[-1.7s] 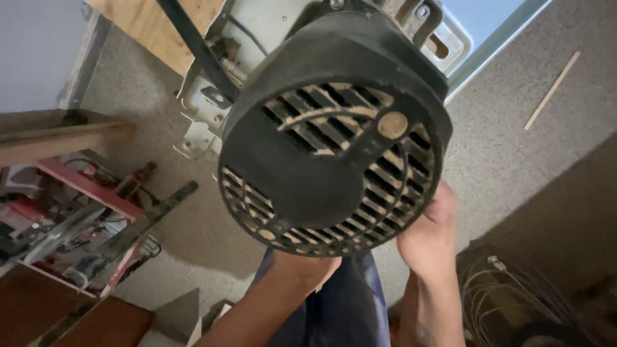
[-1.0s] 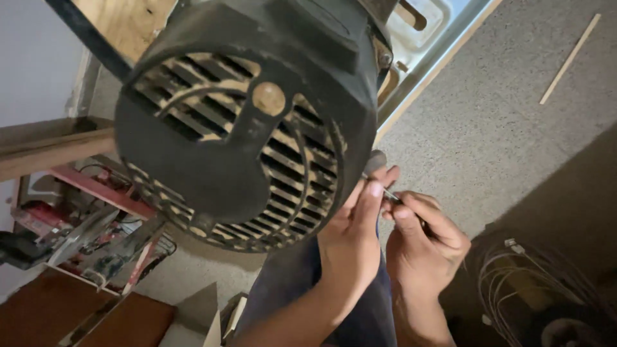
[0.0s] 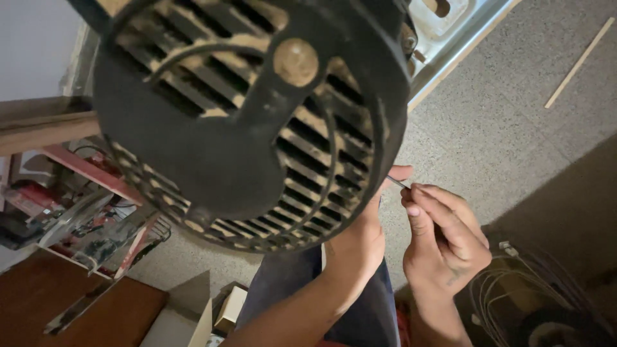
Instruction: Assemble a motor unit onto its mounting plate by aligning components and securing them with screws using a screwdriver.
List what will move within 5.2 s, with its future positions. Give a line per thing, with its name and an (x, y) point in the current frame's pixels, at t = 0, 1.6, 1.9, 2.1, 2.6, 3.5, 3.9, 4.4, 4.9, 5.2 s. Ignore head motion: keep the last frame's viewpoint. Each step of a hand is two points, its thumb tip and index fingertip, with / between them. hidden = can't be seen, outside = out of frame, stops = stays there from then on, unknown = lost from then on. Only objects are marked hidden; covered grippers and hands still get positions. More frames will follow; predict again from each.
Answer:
dark hex key: (400, 184) hidden hidden hidden (345, 244) (372, 258) (383, 264) (389, 254) (369, 229) (356, 235)
small silver screw: hidden hidden hidden hidden (342, 200) (375, 246) (394, 237) (390, 224) (375, 209) (377, 215)
left hand: (378, 179)/(409, 173) (367, 187)/(357, 164) (356, 181)/(350, 164) (337, 183)/(337, 181) (338, 214)/(352, 199) (369, 246)/(377, 240) (382, 238)/(392, 230) (378, 233)/(386, 226) (372, 216)/(372, 216) (372, 220)/(370, 220)
right hand: (412, 199)/(415, 193) (379, 179)/(397, 181) (359, 175)/(372, 161) (362, 178)/(376, 150) (361, 164)/(362, 168) (387, 250)/(383, 235) (402, 243)/(393, 225) (398, 233)/(393, 217) (399, 233)/(385, 205) (372, 255)/(381, 238)

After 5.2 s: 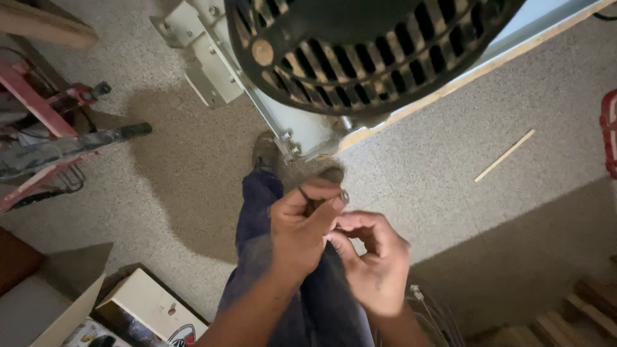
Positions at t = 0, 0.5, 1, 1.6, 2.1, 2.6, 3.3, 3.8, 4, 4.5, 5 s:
dark hex key: (318, 210) (349, 216) (390, 217) (389, 227) (384, 228) (389, 222) (377, 212) (371, 212) (370, 205) (394, 187) hidden
small silver screw: (344, 197) (336, 190) (347, 203) (351, 209) (350, 211) (376, 215) (368, 206) (363, 203) (362, 196) hidden hidden
left hand: (338, 199)/(336, 199) (335, 195)/(335, 195) (343, 204)/(342, 205) (346, 209)/(346, 210) (347, 211)/(348, 210) (368, 214)/(369, 210) (359, 201)/(365, 199) (354, 196)/(360, 195) (359, 194)/(360, 192) (353, 172)/(350, 163) (352, 170)/(358, 170)
right hand: (326, 235)/(340, 220) (369, 239)/(375, 238) (420, 244)/(439, 251) (429, 260)/(431, 285) (423, 267)/(427, 261) (412, 240)/(401, 230) (381, 215)/(379, 215) (372, 218)/(374, 208) (374, 206)/(372, 182) (370, 163)/(365, 158) (374, 164)/(368, 169)

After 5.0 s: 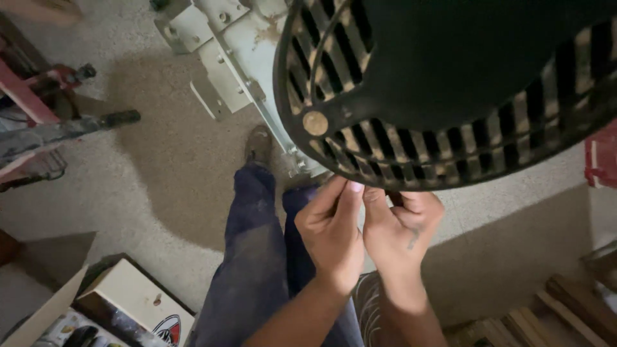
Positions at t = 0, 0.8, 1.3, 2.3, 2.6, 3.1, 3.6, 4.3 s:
dark hex key: hidden hidden hidden hidden hidden (383, 191) (378, 207) (385, 221)
left hand: (355, 184)/(361, 185) (350, 181)/(368, 196) (355, 178)/(366, 171) (359, 163)/(364, 196) (375, 163)/(382, 177) (373, 170)/(375, 178) (380, 175)/(373, 181) (381, 192)/(364, 215)
right hand: (376, 178)/(370, 183) (365, 171)/(371, 162) (364, 171)/(368, 187) (377, 165)/(379, 205) (376, 175)/(371, 196) (397, 214)/(390, 200) (376, 221)/(396, 202) (381, 225)/(392, 210)

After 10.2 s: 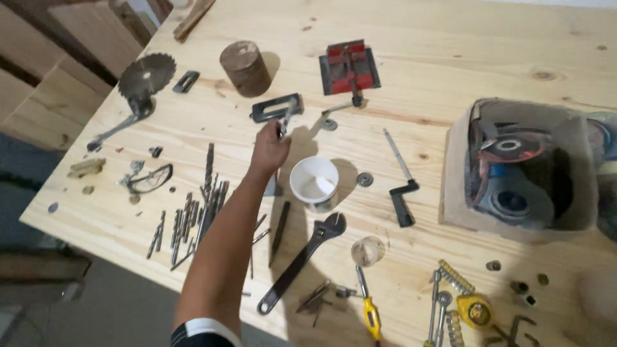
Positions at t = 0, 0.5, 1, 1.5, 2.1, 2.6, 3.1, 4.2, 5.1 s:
silver locking pliers: (286, 120) outside outside outside outside outside outside outside outside
left hand: (283, 142)/(279, 138) outside outside outside outside outside outside outside outside

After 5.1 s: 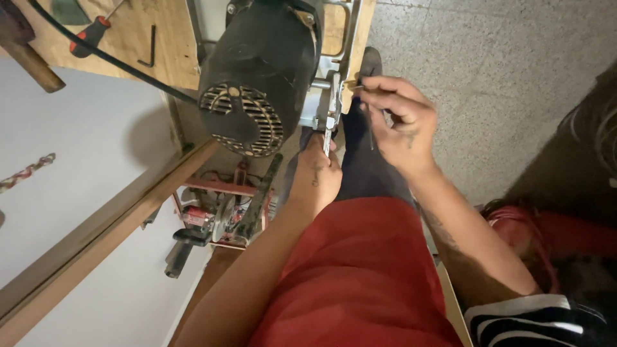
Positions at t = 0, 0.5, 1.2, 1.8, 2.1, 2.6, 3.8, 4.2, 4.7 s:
dark hex key: (369, 120) (352, 91) (353, 112) (352, 117) (354, 126) (350, 103) (351, 78) (360, 56) (358, 56)
left hand: (327, 149)/(331, 150) (329, 149)/(331, 148) (329, 151)/(333, 149) (330, 150)/(332, 147) (331, 147)/(332, 147) (331, 151)/(334, 147) (328, 151)/(331, 135) (330, 156)/(334, 144) (331, 154)/(334, 151)
right hand: (362, 100)/(359, 95) (354, 89)/(365, 83) (351, 89)/(363, 85) (350, 88)/(346, 104) (359, 86)/(348, 120) (341, 132)/(344, 112) (344, 65)/(366, 71) (351, 42)/(361, 67) (352, 32)/(354, 68)

